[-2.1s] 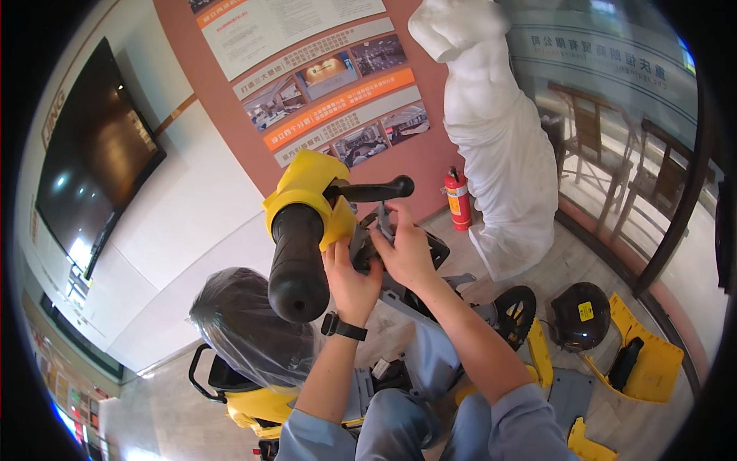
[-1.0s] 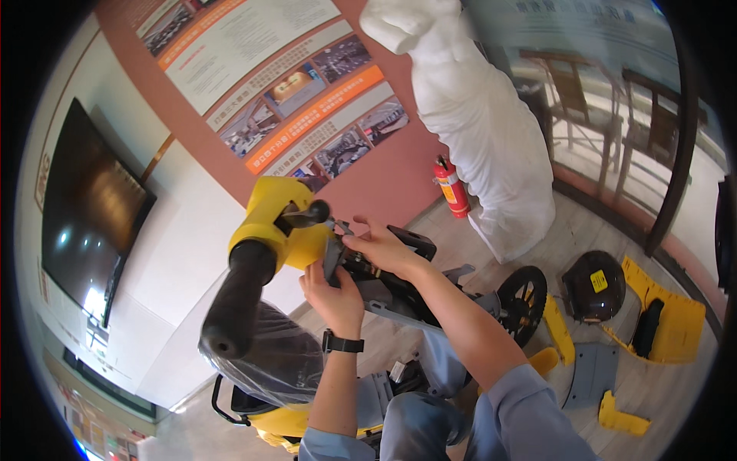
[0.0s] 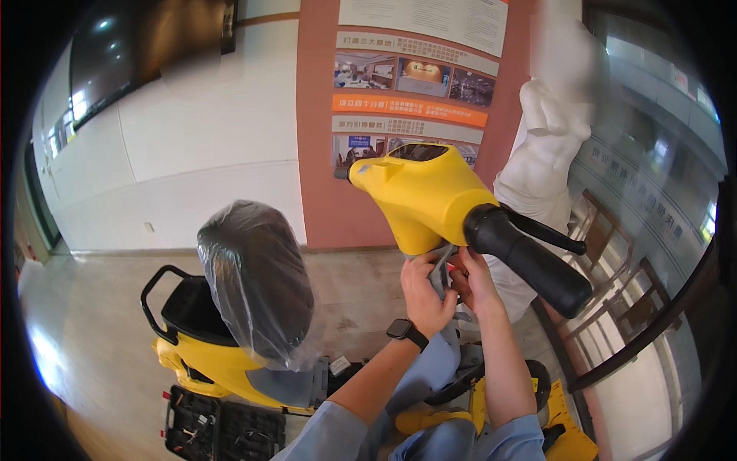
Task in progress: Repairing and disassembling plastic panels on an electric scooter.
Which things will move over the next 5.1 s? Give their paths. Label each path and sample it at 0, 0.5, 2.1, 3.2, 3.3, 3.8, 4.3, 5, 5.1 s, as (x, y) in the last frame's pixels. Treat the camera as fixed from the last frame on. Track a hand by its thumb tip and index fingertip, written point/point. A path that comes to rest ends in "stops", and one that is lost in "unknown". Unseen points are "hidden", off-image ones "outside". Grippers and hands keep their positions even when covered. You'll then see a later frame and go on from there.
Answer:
gray U-shaped plastic cover: (442, 265) (458, 255) (485, 347) (489, 304) (484, 295) (497, 264) (507, 285) (542, 334) (536, 334)
yellow scooter handlebar with black grips: (424, 194) (424, 194) (424, 194) (424, 194) (424, 194) (424, 194) (424, 194) (445, 198) (444, 197)
left hand: (445, 285)/(435, 265) (456, 293)/(438, 273) (461, 344)/(472, 329) (463, 310)/(482, 331) (466, 298)/(478, 317) (467, 256)/(472, 279) (464, 312)/(435, 321) (524, 263)/(512, 277) (498, 278)/(489, 294)
right hand: (462, 245)/(454, 247) (474, 246)/(466, 250) (470, 398)/(455, 399) (520, 294)/(502, 298) (510, 294)/(491, 302) (511, 286)/(507, 255) (503, 291)/(510, 287) (538, 342)/(540, 339) (534, 341)/(538, 335)

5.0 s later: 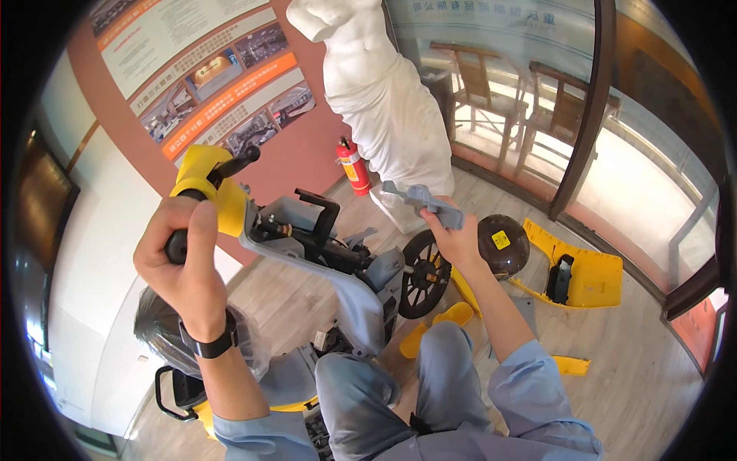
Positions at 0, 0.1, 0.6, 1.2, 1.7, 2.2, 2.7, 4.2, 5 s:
gray U-shaped plastic cover: (424, 203) (416, 207) (296, 213) (250, 209) (249, 214) (243, 213) (240, 207) (293, 195) (289, 235)
left hand: (203, 211)/(202, 229) (191, 241)/(192, 257) (171, 334)/(178, 345) (159, 382)/(124, 355) (259, 241)/(236, 223) (243, 235)/(227, 211) (230, 243)/(223, 240) (262, 247)/(235, 229) (253, 240)/(250, 237)
right hand: (423, 214)/(428, 207) (418, 215)/(422, 205) (316, 198)/(305, 184) (262, 198)/(259, 191) (262, 197)/(259, 190) (260, 206)/(258, 193) (256, 193)/(258, 187) (296, 203)/(286, 198) (328, 227)/(308, 224)

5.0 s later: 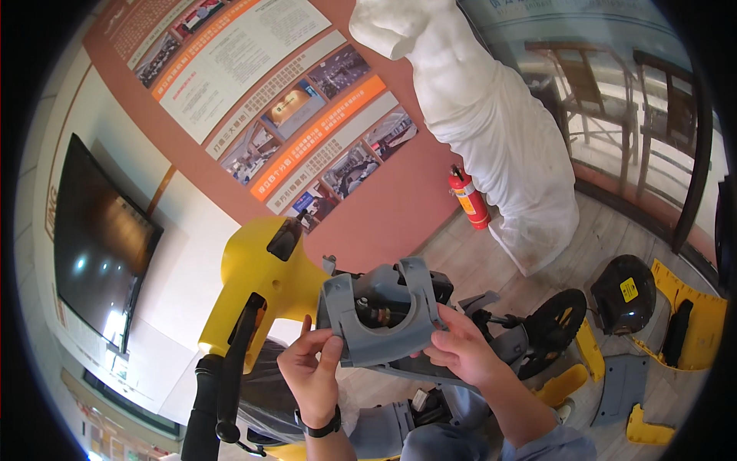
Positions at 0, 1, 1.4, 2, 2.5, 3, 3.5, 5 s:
gray U-shaped plastic cover: (382, 334) (386, 314) (357, 274) (347, 261) (345, 261) (353, 254) (361, 266) (341, 277)
left hand: (335, 338)/(333, 332) (409, 354)/(414, 338) (340, 341)/(298, 326) (355, 329)/(320, 308) (361, 327)/(327, 303) (316, 348)/(299, 309) (322, 314)/(331, 300) (324, 329)/(335, 300)
right hand: (433, 331)/(410, 315) (416, 331)/(425, 313) (367, 267)/(382, 258) (363, 246)/(376, 241) (354, 240)/(368, 236) (364, 243)/(377, 238) (364, 260)/(378, 251) (352, 299)/(354, 264)

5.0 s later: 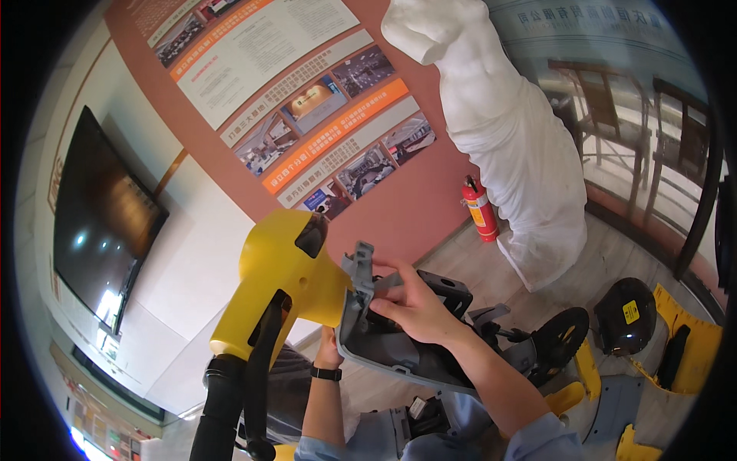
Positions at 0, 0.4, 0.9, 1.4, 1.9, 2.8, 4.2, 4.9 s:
gray U-shaped plastic cover: (362, 280) (357, 289) (353, 285) (349, 288) (341, 290) (350, 293) (360, 299) (346, 301)
left hand: (332, 332)/(344, 302) (334, 327)/(348, 302) (335, 313)/(349, 304) (323, 317)/(336, 308) (319, 319)/(331, 310) (327, 327)/(331, 316) (349, 314)/(359, 309) (345, 295)/(359, 295)
right hand: (372, 304)/(375, 267) (361, 326)/(367, 269) (352, 323)/(363, 268) (350, 326)/(358, 269) (349, 329)/(360, 273) (363, 312)/(358, 287) (354, 311)/(376, 302) (330, 316)/(362, 307)

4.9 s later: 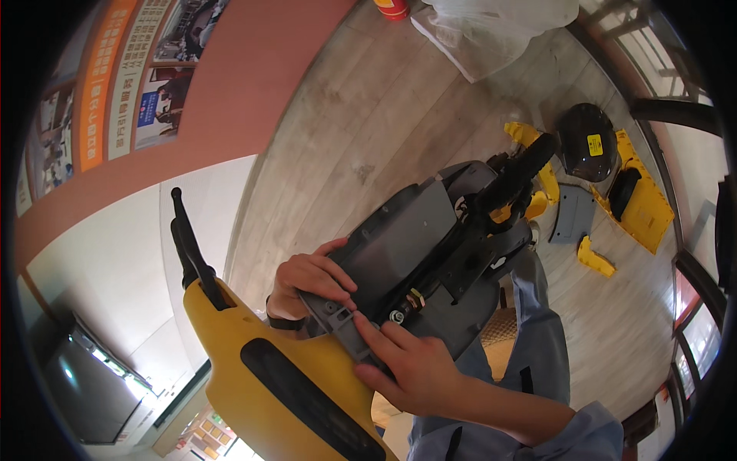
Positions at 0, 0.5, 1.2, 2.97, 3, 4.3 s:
gray U-shaped plastic cover: (342, 324) (347, 328) (353, 330) (364, 357) (363, 357) (370, 357)
left hand: (329, 307)/(343, 294) (332, 308)/(348, 305) (335, 308)/(349, 304) (318, 342)/(330, 308) (318, 342)/(331, 307) (361, 362)/(372, 352)
right hand: (359, 374)/(363, 317) (358, 382)/(364, 318) (362, 352)/(368, 337) (386, 403)/(398, 365) (386, 402)/(398, 366) (516, 332)/(520, 334)

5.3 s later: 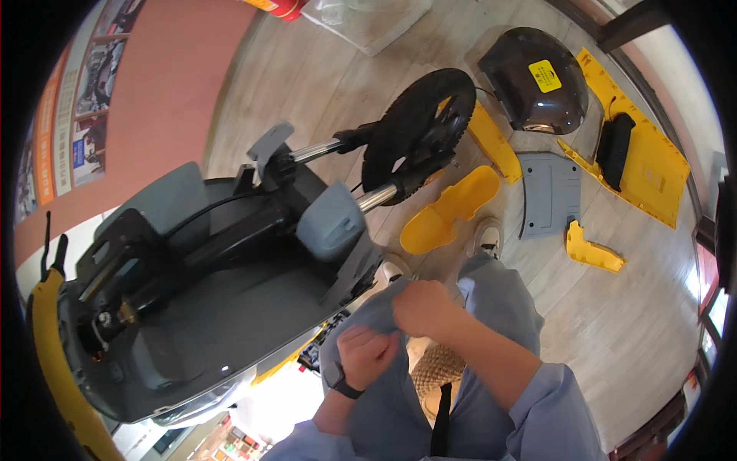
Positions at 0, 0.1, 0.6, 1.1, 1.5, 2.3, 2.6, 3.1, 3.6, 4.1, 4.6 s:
left hand: (390, 335)/(377, 352) (400, 321)/(385, 340) (419, 354)/(409, 355) (450, 307)/(446, 301) (449, 298)/(445, 287) (349, 273)/(295, 256) (349, 273)/(295, 256) (345, 270)/(297, 250) (348, 275)/(298, 253) (362, 270)/(286, 252) (347, 264)/(279, 261)
right hand: (402, 318)/(408, 313) (406, 316)/(406, 308) (421, 289)/(424, 280) (423, 266)/(434, 254) (411, 262)/(425, 246) (362, 264)/(355, 250) (365, 261)/(362, 241) (355, 231)/(360, 221) (348, 236)/(354, 224) (412, 234)/(411, 226) (372, 252)/(383, 234)

